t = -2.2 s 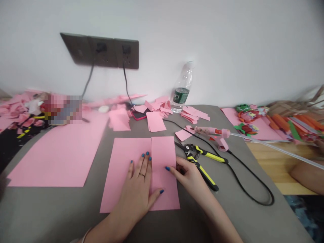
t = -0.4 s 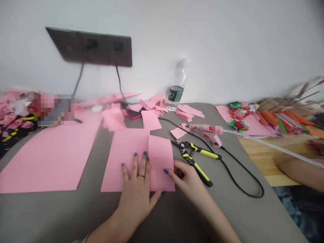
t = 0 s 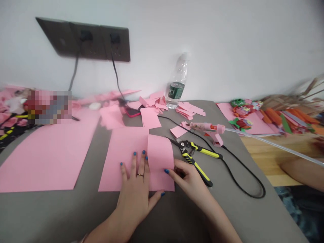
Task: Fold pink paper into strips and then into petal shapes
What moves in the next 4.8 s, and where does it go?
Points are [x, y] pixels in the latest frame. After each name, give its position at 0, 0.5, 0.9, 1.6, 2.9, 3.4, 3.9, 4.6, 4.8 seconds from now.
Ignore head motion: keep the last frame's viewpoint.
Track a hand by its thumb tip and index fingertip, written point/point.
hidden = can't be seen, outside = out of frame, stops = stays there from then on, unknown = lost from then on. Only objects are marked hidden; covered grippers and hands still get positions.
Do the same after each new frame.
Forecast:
pink paper piece: [161, 162] [161, 163] [161, 162] [164, 166] [157, 182] [157, 182] [153, 202] [149, 219] [155, 224]
left hand: [157, 185]/[148, 160] [157, 184]/[148, 160] [153, 190]/[147, 165] [157, 200]/[151, 172] [142, 181]/[153, 182] [135, 172]/[138, 184] [155, 202]/[159, 191] [155, 198]/[141, 210] [154, 202]/[142, 217]
right hand: [165, 167]/[171, 177] [165, 173]/[171, 180] [165, 171]/[171, 179] [170, 177]/[169, 183] [172, 176]/[169, 185] [162, 174]/[169, 183] [160, 190]/[166, 211] [157, 191]/[160, 202] [158, 196]/[160, 208]

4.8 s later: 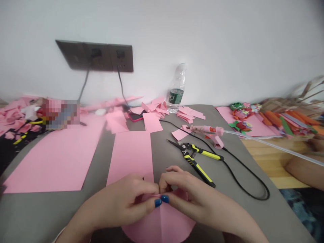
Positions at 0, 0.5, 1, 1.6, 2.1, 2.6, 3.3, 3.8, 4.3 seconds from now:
pink paper sheet: [131, 159] [131, 159] [131, 159] [131, 159] [131, 159] [135, 172] [142, 195] [148, 192] [148, 190]
pink paper piece: [160, 218] [163, 220] [159, 197] [151, 162] [145, 159] [155, 123] stops
left hand: [159, 199]/[147, 213] [158, 192]/[149, 212] [147, 192]/[143, 185] [137, 153]/[142, 147] [137, 160]/[141, 151] [135, 192]/[139, 171] [143, 177]/[141, 156] [152, 171]/[147, 153] [152, 171]/[147, 153]
right hand: [162, 193]/[164, 204] [161, 186]/[163, 201] [174, 170]/[183, 183] [159, 158]/[165, 166] [157, 158]/[159, 163] [159, 138]/[161, 138] [153, 159]/[152, 156] [157, 157]/[155, 159] [158, 157]/[155, 160]

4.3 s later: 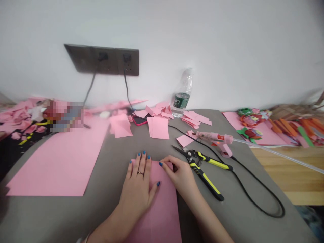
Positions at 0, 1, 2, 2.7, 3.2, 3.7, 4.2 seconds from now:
pink paper sheet: [153, 200] [158, 193] [146, 198] [155, 196] [155, 200] [156, 196] [155, 197]
left hand: [156, 178]/[151, 158] [151, 191]/[155, 207] [150, 175]/[162, 180] unknown
right hand: [163, 164]/[160, 167] [168, 178]/[162, 188] [171, 169]/[173, 177] [172, 158]/[167, 152] [161, 160]/[157, 162] [161, 160]/[157, 162] [162, 159]/[159, 161]

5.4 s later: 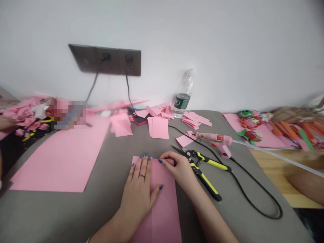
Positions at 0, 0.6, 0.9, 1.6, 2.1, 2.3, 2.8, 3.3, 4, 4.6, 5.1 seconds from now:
pink paper sheet: [153, 197] [153, 197] [153, 198] [154, 201] [155, 191] [154, 190] [154, 189] [153, 180] [144, 176] stops
left hand: [158, 180]/[152, 158] [160, 182]/[152, 158] [161, 182]/[153, 158] [161, 185]/[152, 159] [160, 183]/[152, 160] [161, 184]/[151, 161] [161, 185]/[153, 159] [162, 189]/[155, 162] [163, 195]/[156, 169] [164, 198]/[156, 167] [168, 210]/[157, 167]
right hand: [162, 160]/[160, 161] [164, 162]/[163, 163] [165, 163]/[165, 166] [166, 170]/[163, 172] [164, 166]/[164, 169] [166, 166]/[166, 173] [168, 176]/[168, 180] [169, 174]/[169, 178] [170, 177]/[169, 182] [170, 184]/[168, 188] unknown

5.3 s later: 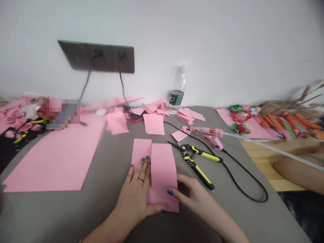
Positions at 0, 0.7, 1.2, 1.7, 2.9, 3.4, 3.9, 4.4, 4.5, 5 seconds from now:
pink paper sheet: [140, 171] [142, 157] stops
pink paper piece: [164, 176] [163, 165] [165, 169] [169, 174] [155, 172] [158, 183] [163, 207] [155, 196] [158, 194] [154, 215]
left hand: [167, 210]/[153, 162] [162, 208]/[150, 163] [163, 209]/[149, 164] [147, 184]/[144, 153] [138, 172]/[142, 179] [143, 175]/[142, 184] [155, 186]/[155, 171] [152, 185]/[142, 191] [153, 184]/[147, 191] [160, 195]/[152, 208]
right hand: [168, 187]/[163, 187] [164, 178]/[166, 186] [168, 179]/[168, 188] [174, 189]/[162, 187] [182, 164]/[181, 168] [165, 173]/[174, 179] [162, 188]/[158, 190] [166, 173]/[173, 180] [168, 170]/[175, 177] [157, 198]/[165, 198]

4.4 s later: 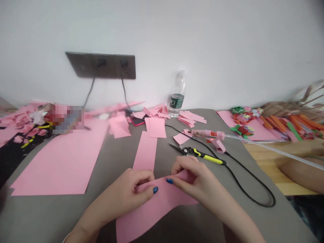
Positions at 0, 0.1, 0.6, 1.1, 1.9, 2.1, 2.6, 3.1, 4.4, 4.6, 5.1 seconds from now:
pink paper sheet: [145, 157] [145, 157] [145, 157] [145, 157] [145, 157] [145, 157] [145, 157] [145, 157] [145, 157] [144, 162] [144, 174]
pink paper piece: [158, 199] [161, 198] [157, 218] [162, 223] [189, 163] [160, 171] [150, 179] [146, 174] [159, 140] [159, 131] [158, 132]
left hand: [155, 188]/[145, 194] [155, 187]/[150, 194] [163, 199]/[155, 211] [162, 200]/[152, 216] [135, 168]/[131, 174] [137, 158]/[138, 148] [141, 165]/[134, 147] [133, 162]/[126, 145] [139, 172]/[139, 151] [142, 191]/[149, 167] [139, 171]/[135, 155]
right hand: [169, 176]/[176, 183] [170, 173]/[177, 180] [160, 201]/[167, 202] [158, 205]/[173, 215] [193, 153]/[193, 160] [173, 161]/[171, 162] [161, 170]/[153, 158] [165, 188]/[169, 195] [165, 142]/[169, 153] [164, 140]/[164, 140] [153, 185]/[152, 162]

